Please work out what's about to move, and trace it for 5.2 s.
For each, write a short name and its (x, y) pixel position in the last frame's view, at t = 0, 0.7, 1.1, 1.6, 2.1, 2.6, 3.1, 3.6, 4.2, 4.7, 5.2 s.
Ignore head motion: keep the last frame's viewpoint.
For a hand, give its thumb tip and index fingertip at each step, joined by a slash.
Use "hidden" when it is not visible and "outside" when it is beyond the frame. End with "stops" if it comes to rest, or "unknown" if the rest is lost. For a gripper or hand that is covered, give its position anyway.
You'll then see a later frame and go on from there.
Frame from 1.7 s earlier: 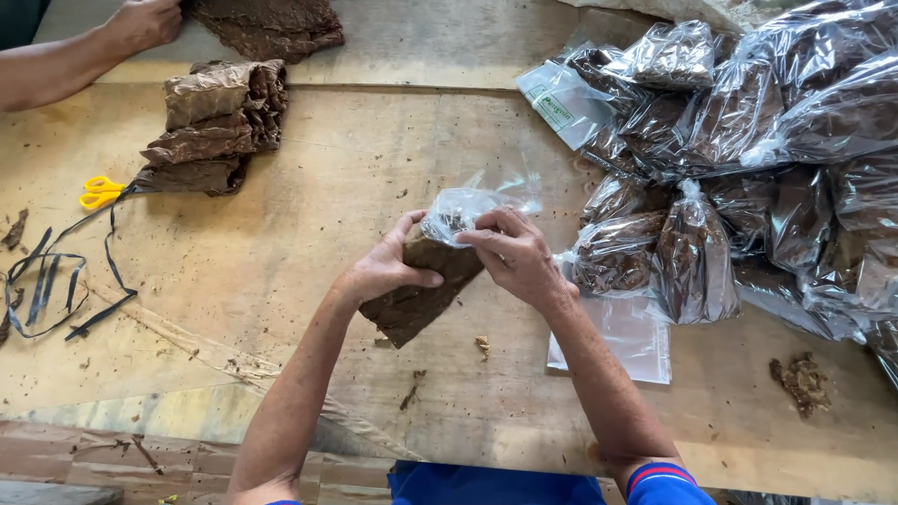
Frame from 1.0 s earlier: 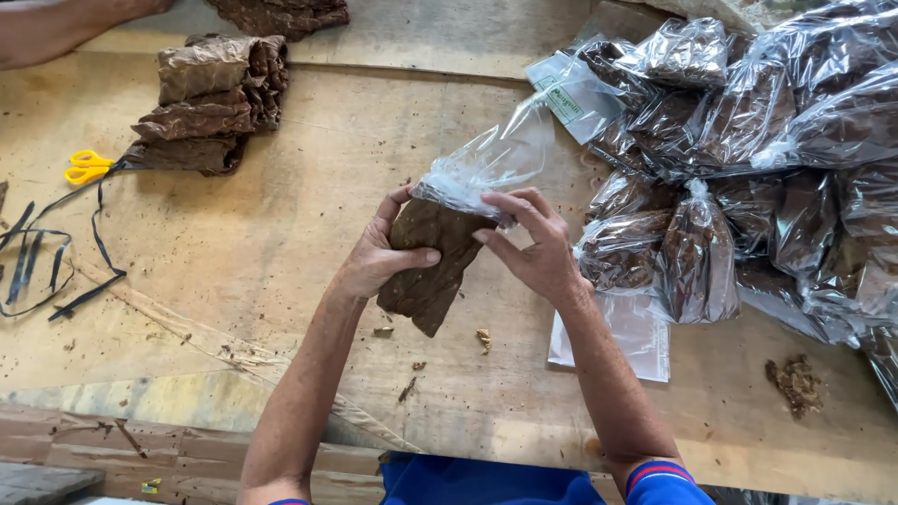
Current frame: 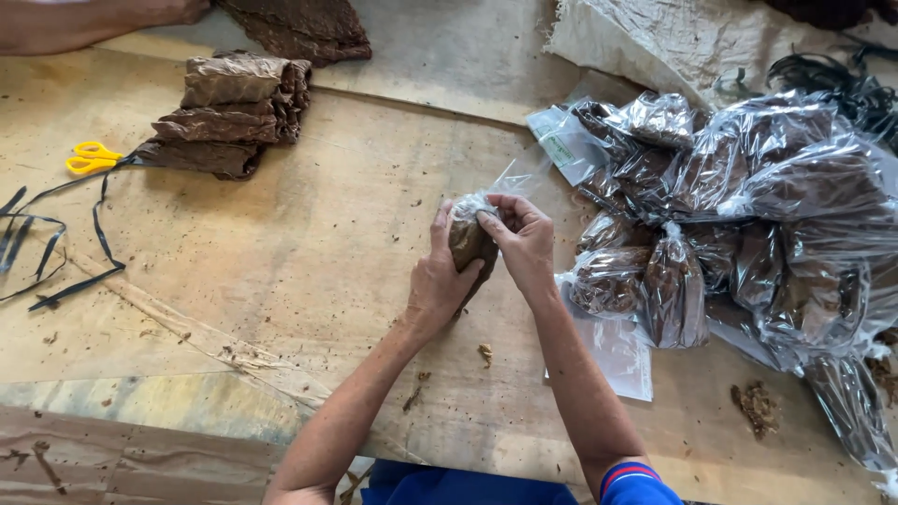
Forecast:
folded brown tobacco leaf bundle: (473, 250) (488, 262) (472, 259) (498, 269) (497, 302) (503, 274) (454, 276) (460, 283) (456, 269) (459, 269) (473, 254)
clear plastic bag: (491, 194) (502, 180) (489, 190) (515, 210) (501, 229) (483, 222) (457, 227) (465, 215) (465, 223) (474, 209) (510, 220)
left hand: (486, 262)/(451, 204) (505, 261)/(470, 205) (489, 253)/(448, 213) (514, 265)/(485, 229) (479, 262)/(487, 244) (501, 289)/(496, 266) (459, 312)/(479, 286) (471, 306)/(468, 284) (466, 289)/(465, 271) (457, 295)/(429, 275) (485, 291)/(460, 241)
right hand: (479, 212)/(485, 199) (510, 253)/(520, 222) (497, 284)/(505, 283) (503, 275)/(497, 266) (509, 294)/(501, 295) (514, 274)/(501, 275) (506, 318)/(495, 303) (475, 246)/(477, 239) (469, 282)/(474, 272) (473, 280)/(482, 258) (484, 250)/(496, 250)

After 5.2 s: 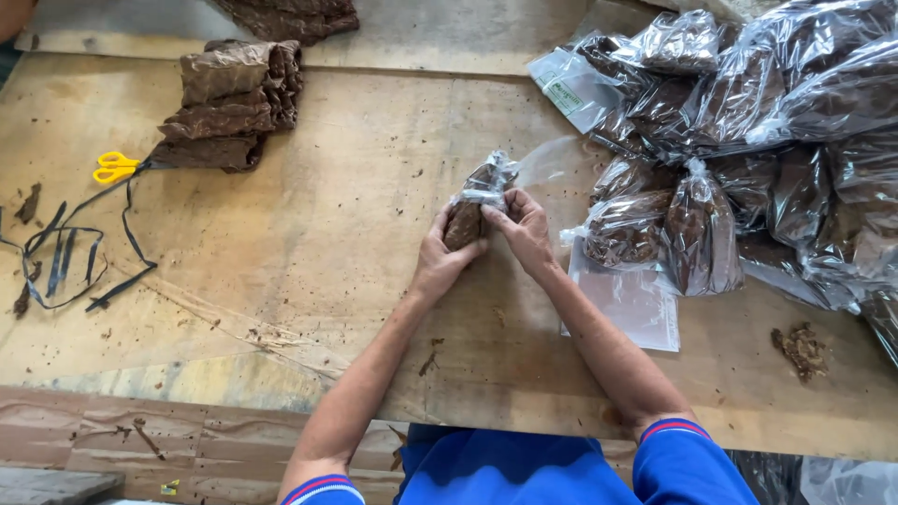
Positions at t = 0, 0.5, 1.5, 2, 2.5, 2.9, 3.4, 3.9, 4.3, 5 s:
folded brown tobacco leaf bundle: (474, 210) (485, 216) (434, 196) (463, 188) (460, 177) (442, 180) (463, 203) (516, 158) (480, 160) (455, 206)
clear plastic bag: (508, 171) (516, 175) (445, 182) (470, 184) (466, 179) (431, 182) (454, 205) (494, 165) (465, 151) (439, 177)
left hand: (487, 246)/(460, 199) (480, 239)/(464, 203) (429, 213)/(410, 205) (455, 226)/(442, 190) (448, 201)/(437, 169) (431, 197)/(410, 174) (406, 233)/(415, 216) (376, 244)/(377, 234) (406, 144)/(413, 140) (406, 106)/(407, 112)
right hand: (486, 206)/(498, 204) (453, 217)/(450, 212) (439, 283)/(442, 277) (456, 228)/(468, 209) (403, 267)/(406, 263) (485, 210)/(514, 180) (493, 169)/(495, 166) (576, 144)/(556, 132) (589, 174)/(577, 147) (477, 240)/(482, 205)

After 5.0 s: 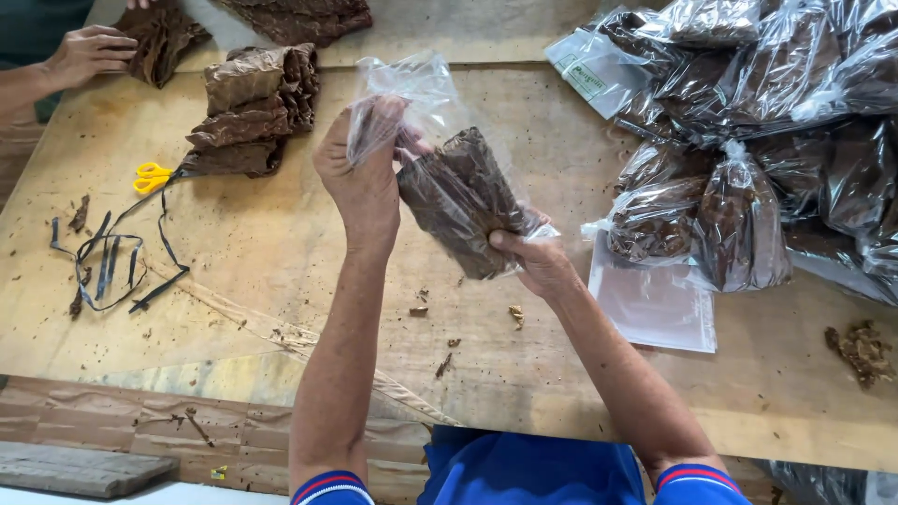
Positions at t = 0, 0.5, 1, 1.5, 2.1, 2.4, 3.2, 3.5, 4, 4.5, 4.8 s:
folded brown tobacco leaf bundle: (463, 203) (472, 231) (495, 239) (496, 234) (499, 272) (487, 270) (476, 254) (474, 246) (513, 310) (516, 299) (466, 334)
clear plastic bag: (442, 175) (477, 207) (505, 232) (506, 225) (515, 244) (496, 247) (503, 240) (499, 227) (511, 299) (529, 302) (498, 328)
left hand: (399, 105)/(400, 111) (492, 123)/(440, 66) (539, 211)/(500, 176) (543, 211)/(501, 168) (526, 218)/(531, 203) (501, 192)/(496, 163) (524, 248)/(516, 193) (505, 257)/(509, 211) (531, 280)/(555, 240) (555, 261)/(551, 234) (523, 256)/(538, 264)
right hand: (486, 238)/(492, 201) (481, 182)/(482, 165) (568, 155)/(560, 163) (594, 139)/(575, 148) (555, 275)/(495, 143) (478, 267)/(474, 253) (538, 177)/(512, 184) (555, 153)/(512, 171) (521, 294)/(486, 174) (447, 167)/(486, 169) (453, 234)/(462, 302)

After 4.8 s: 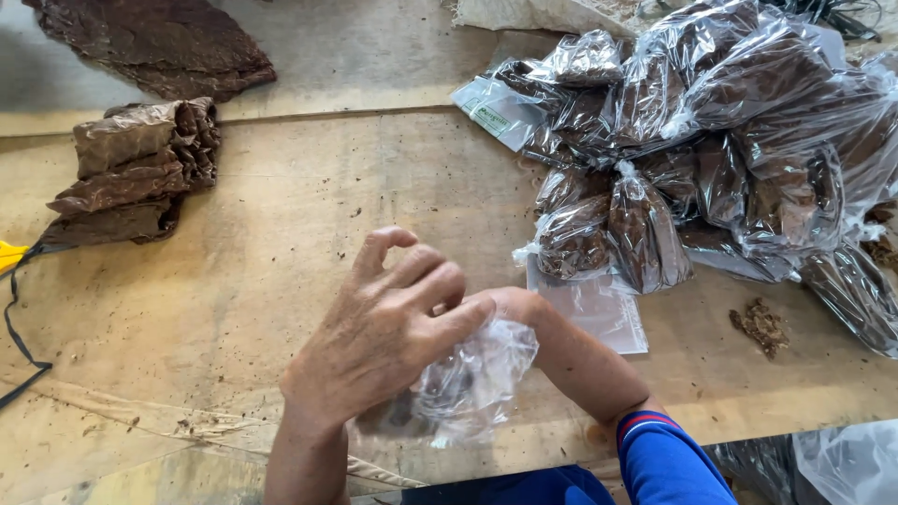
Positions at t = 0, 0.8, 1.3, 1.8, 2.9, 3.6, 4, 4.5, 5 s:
folded brown tobacco leaf bundle: (421, 393) (482, 309) (502, 329) (469, 301) (471, 293) (469, 324) (447, 335) (453, 155) (471, 332)
clear plastic bag: (456, 379) (472, 283) (496, 313) (449, 288) (460, 285) (464, 314) (445, 321) (456, 158) (473, 328)
left hand: (469, 294)/(487, 301) (351, 412)/(411, 395) (469, 282)/(469, 262) (391, 225)/(395, 250) (426, 245)/(422, 244) (412, 229)/(418, 232) (400, 238)/(398, 241) (471, 238)/(480, 271) (468, 280)/(464, 285)
right hand: (391, 281)/(412, 356) (441, 282)/(435, 310) (468, 329)/(457, 339) (448, 334)/(473, 311) (482, 344)/(427, 300) (438, 308)/(435, 300) (441, 281)/(443, 275) (499, 194)/(506, 179) (493, 314)/(474, 312)

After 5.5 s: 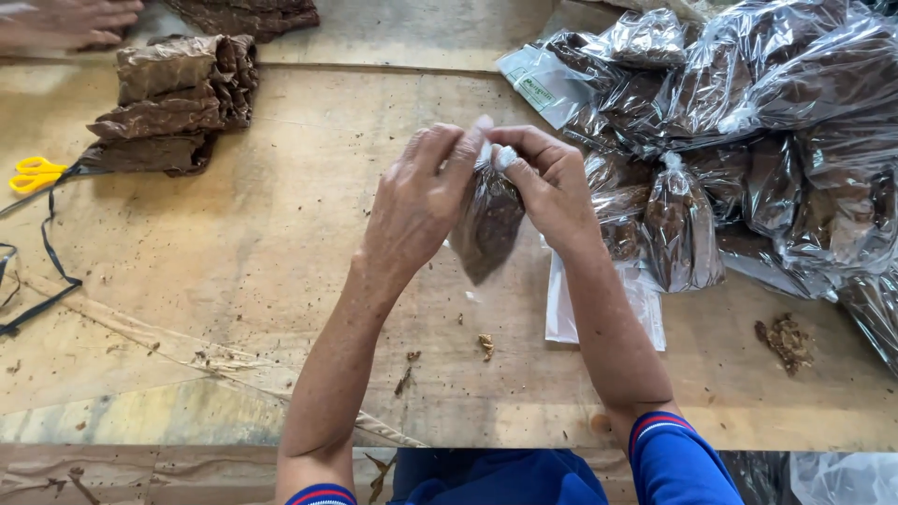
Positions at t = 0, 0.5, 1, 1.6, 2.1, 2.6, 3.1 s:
folded brown tobacco leaf bundle: (485, 224) (467, 197) (455, 204) (464, 212) (488, 207) (495, 237) (473, 207)
clear plastic bag: (487, 217) (472, 174) (461, 182) (469, 201) (486, 197) (488, 227) (469, 197)
left hand: (464, 160)/(480, 134) (488, 179)/(477, 161) (461, 165)/(466, 163) (465, 161)/(471, 158) (466, 162)/(460, 151) (433, 145)/(418, 136) (462, 191)/(436, 150)
right hand: (491, 152)/(483, 129) (488, 149)/(481, 137) (476, 163)/(479, 153) (478, 166)/(477, 179) (514, 141)/(496, 164) (468, 222)/(470, 185) (499, 205)/(473, 158)

